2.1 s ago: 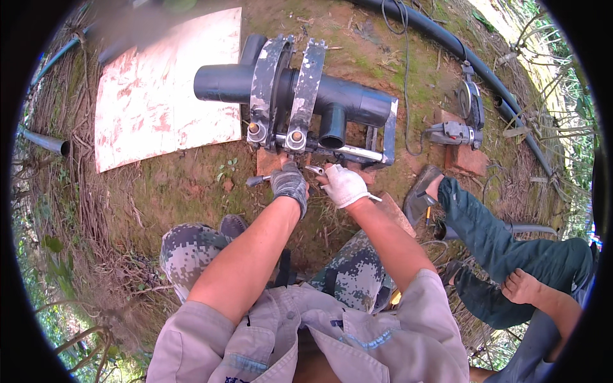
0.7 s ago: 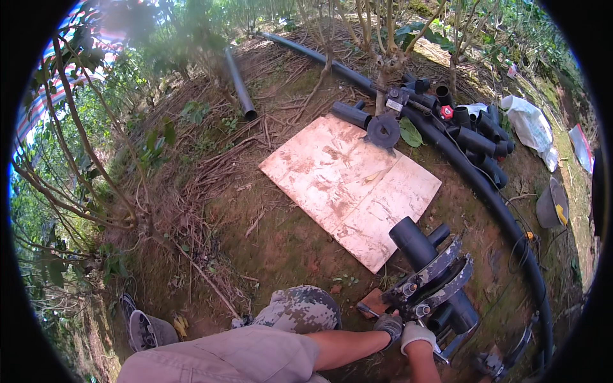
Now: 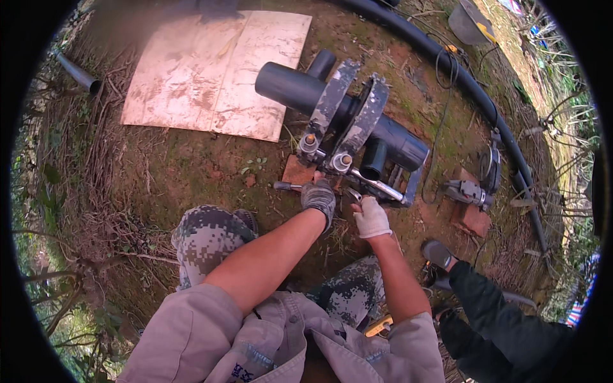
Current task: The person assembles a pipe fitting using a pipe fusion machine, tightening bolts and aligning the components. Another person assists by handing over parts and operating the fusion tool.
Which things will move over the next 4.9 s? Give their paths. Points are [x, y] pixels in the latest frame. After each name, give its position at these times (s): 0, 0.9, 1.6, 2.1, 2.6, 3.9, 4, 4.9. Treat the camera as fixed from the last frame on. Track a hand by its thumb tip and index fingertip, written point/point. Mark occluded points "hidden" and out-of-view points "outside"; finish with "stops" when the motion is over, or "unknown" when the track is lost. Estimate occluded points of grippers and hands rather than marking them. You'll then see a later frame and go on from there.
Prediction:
silver adjustable wrench: [362, 203] [378, 200] [346, 203] [368, 210] [350, 206] [354, 209] [351, 200] [351, 208]
left hand: [322, 171]/[322, 187] [314, 172]/[315, 188] [315, 174]/[313, 188] [312, 173]/[311, 185] [311, 175]/[310, 187] [325, 174]/[324, 190] [325, 173]/[324, 189] [311, 174]/[317, 192]
right hand: [354, 208]/[362, 205] [350, 201]/[348, 195] [335, 205]/[344, 198] [349, 206]/[355, 199] [340, 207]/[346, 203] [347, 208]/[354, 201] [341, 201]/[345, 192] [340, 207]/[347, 203]

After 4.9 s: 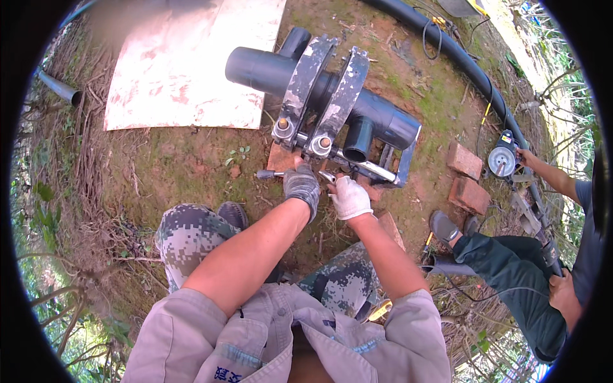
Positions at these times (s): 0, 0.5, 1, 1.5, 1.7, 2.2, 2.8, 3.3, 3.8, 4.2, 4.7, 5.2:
silver adjustable wrench: [341, 188] [349, 190] [355, 191] [350, 191] [356, 192] [356, 185] [355, 185] [354, 187] [357, 187] [366, 191] [360, 183] [399, 217]
left hand: [296, 157]/[305, 174] [296, 153]/[305, 172] [295, 158]/[299, 171] [298, 150]/[307, 169] [296, 154]/[303, 170] [293, 152]/[303, 165] [291, 152]/[305, 175] [295, 154]/[299, 170] [297, 158]/[301, 174] [307, 157]/[307, 172] [316, 158]/[305, 163] [334, 202]/[328, 190]
right hand: [329, 188]/[337, 183] [337, 189]/[344, 185] [340, 185]/[340, 180] [335, 188]/[342, 181] [336, 189]/[344, 181] [333, 182]/[334, 175] [339, 182]/[340, 178] [342, 186]/[342, 179] [340, 187]/[344, 178] [339, 190]/[346, 180] [343, 185]/[352, 179] [393, 225]/[400, 224]

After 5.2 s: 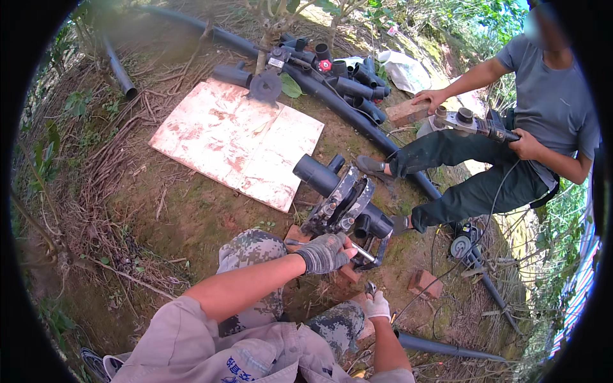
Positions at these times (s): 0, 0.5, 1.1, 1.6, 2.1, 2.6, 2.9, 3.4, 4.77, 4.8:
silver adjustable wrench: [372, 292] [390, 316] [390, 294] [374, 226] [358, 207] [396, 163] [391, 166] [401, 186] [381, 241] [380, 240]
left hand: [351, 252]/[344, 249] [339, 285]/[333, 273] [338, 296]/[334, 283] [339, 302]/[336, 289] [316, 308]/[310, 295] [321, 307]/[318, 295] [319, 279]/[313, 271] [319, 292]/[310, 284] stops
right hand: [367, 297]/[372, 297] [386, 318]/[389, 321] [386, 298]/[393, 299] [370, 232]/[375, 224] [357, 212]/[370, 199] [394, 165]/[400, 168] [392, 168]/[395, 169] [396, 189]/[398, 189] [375, 240]/[385, 221] [374, 240]/[384, 220]

